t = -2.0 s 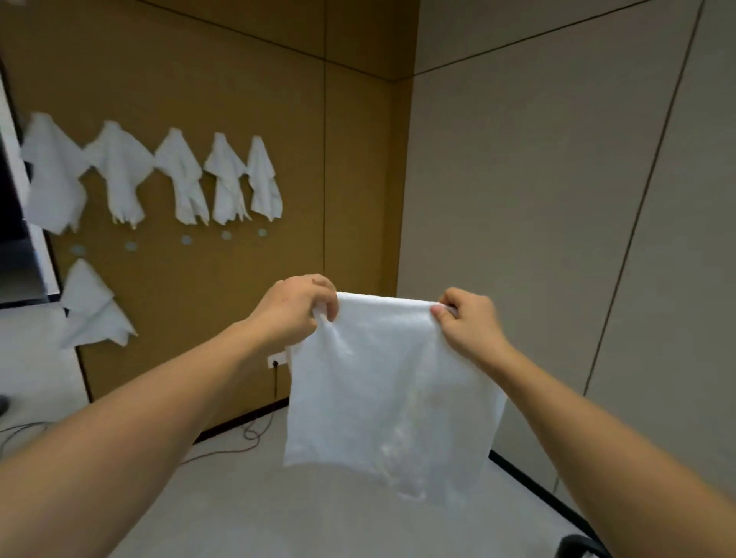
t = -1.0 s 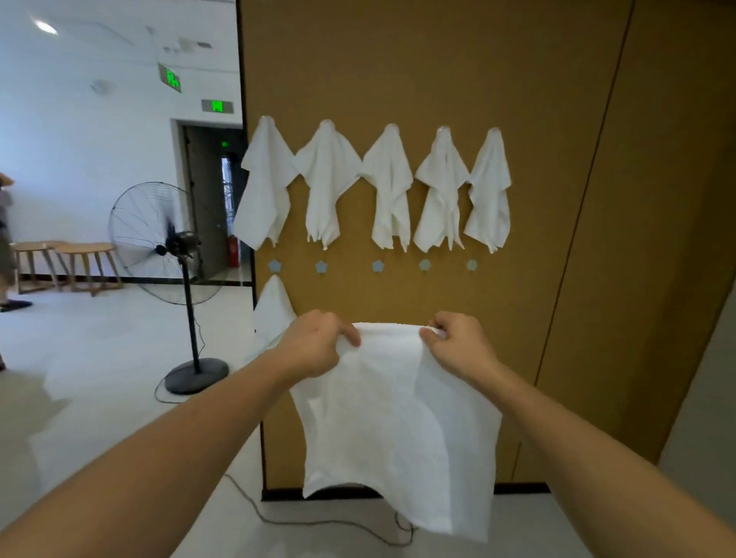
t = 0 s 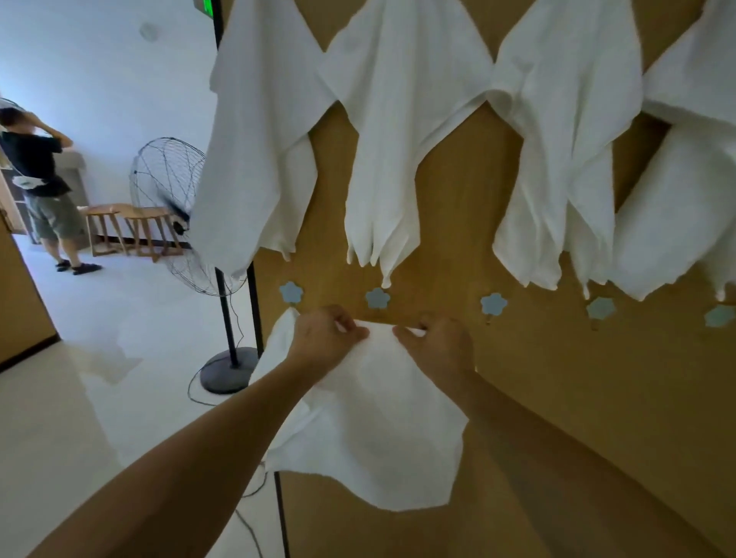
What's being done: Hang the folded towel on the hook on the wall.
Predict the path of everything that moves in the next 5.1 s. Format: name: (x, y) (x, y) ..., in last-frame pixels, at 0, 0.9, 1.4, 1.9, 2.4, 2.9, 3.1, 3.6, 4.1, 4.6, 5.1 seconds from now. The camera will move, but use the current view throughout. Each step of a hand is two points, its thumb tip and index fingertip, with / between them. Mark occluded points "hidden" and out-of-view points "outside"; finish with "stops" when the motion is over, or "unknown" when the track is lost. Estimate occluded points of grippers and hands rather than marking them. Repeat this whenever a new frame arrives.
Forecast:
white towel: (374, 414) (378, 390) (359, 394) (329, 387) (333, 380) hidden hidden hidden hidden hidden hidden
left hand: (367, 325)/(353, 327) (367, 317)/(373, 328) (353, 339)/(367, 344) (331, 339)/(330, 346) (501, 482)/(527, 465) unknown
right hand: (397, 326)/(411, 339) (381, 327)/(386, 342) (374, 314)/(376, 332) (342, 370)/(385, 362) (478, 527)/(566, 511) unknown

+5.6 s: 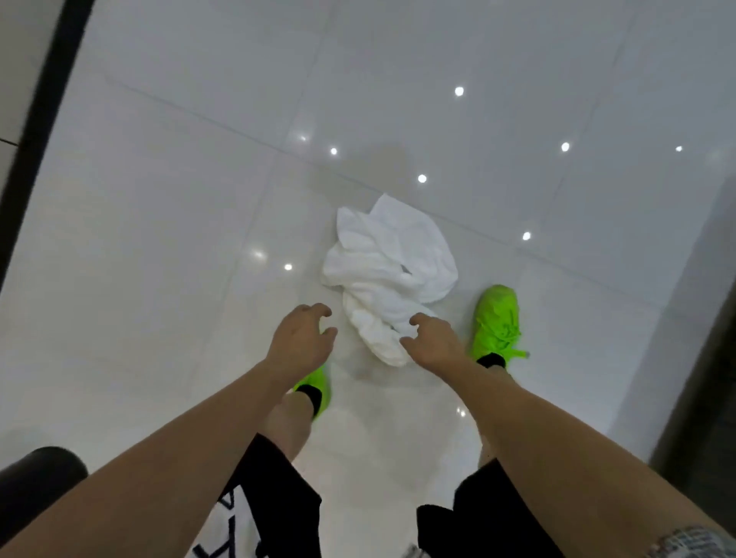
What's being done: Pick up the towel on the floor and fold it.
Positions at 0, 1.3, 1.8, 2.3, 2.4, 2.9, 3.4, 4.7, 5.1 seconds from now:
white towel: (414, 247) (479, 236) outside hidden hidden outside hidden hidden hidden
left hand: (333, 329)/(327, 313) (609, 134)/(590, 100) unknown
right hand: (401, 337)/(412, 319) (575, 121)/(662, 151) unknown

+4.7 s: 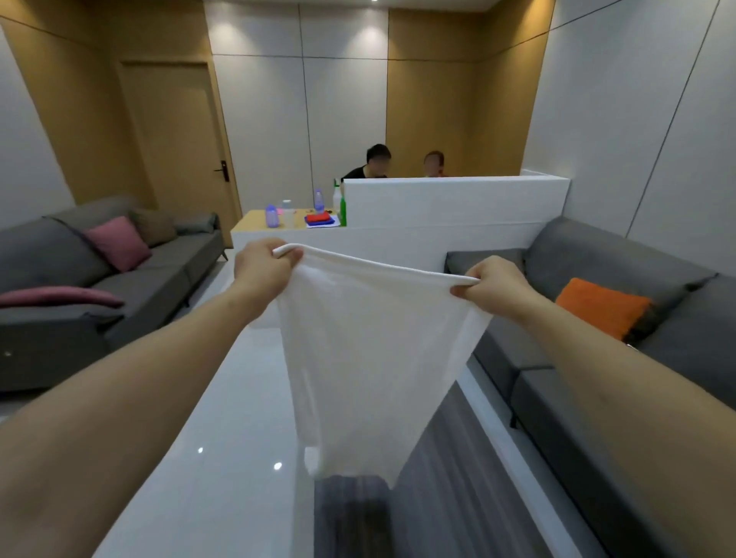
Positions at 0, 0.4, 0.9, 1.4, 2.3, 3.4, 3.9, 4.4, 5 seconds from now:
white towel: (374, 357) (345, 322) (361, 270) (391, 364) outside (407, 551) (408, 554) outside (80, 528)
left hand: (298, 245)/(301, 253) (288, 229)/(287, 237) (308, 219)/(308, 225) (325, 363)/(329, 368) outside outside outside outside outside
right hand: (450, 289)/(466, 299) (405, 241)/(405, 242) (425, 233)/(420, 232) (467, 360)/(459, 359) outside outside outside outside (210, 387)/(210, 389)

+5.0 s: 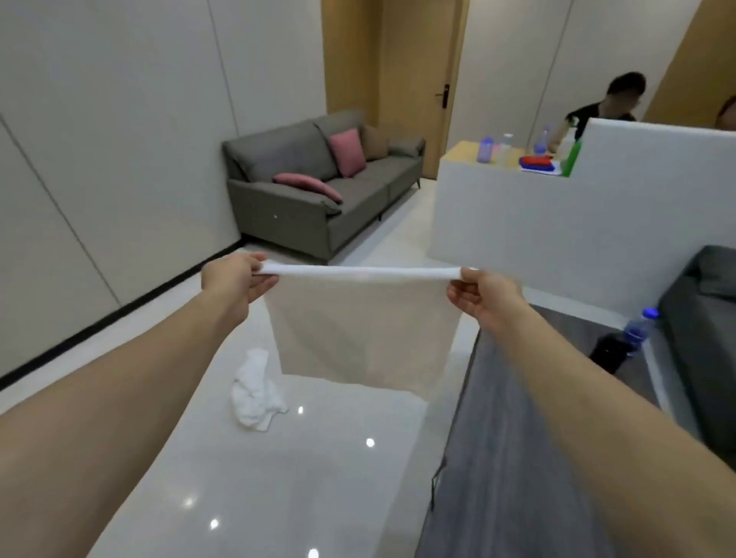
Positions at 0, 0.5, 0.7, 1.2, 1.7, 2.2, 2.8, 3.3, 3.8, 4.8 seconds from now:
white towel: (362, 328) (76, 224) outside hidden hidden hidden hidden hidden hidden hidden
left hand: (255, 272)/(265, 259) outside outside unknown
right hand: (458, 274)/(457, 276) (196, 190)/(191, 177) outside/(1, 179) outside unknown

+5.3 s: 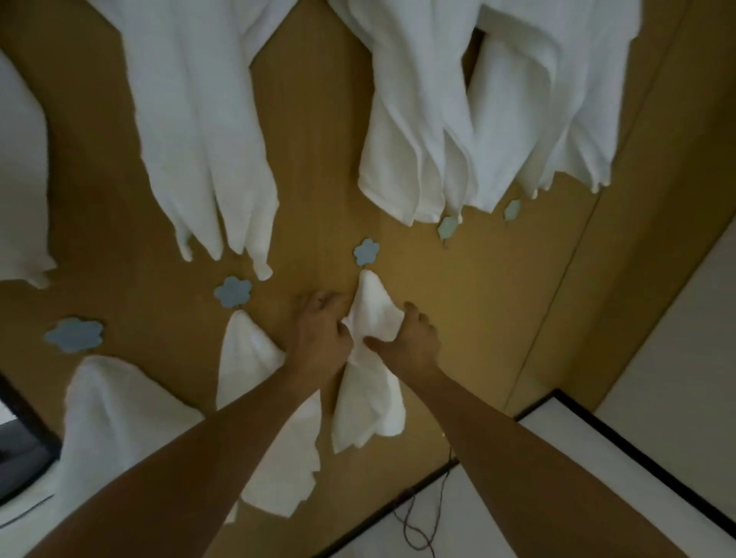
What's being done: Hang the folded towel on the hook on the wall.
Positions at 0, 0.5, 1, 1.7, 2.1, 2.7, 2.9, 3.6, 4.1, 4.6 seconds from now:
white towel: (370, 366) (410, 397) hidden hidden hidden hidden hidden hidden hidden hidden
left hand: (335, 324)/(346, 302) (716, 449)/(724, 406) unknown
right hand: (363, 336)/(407, 305) outside unknown

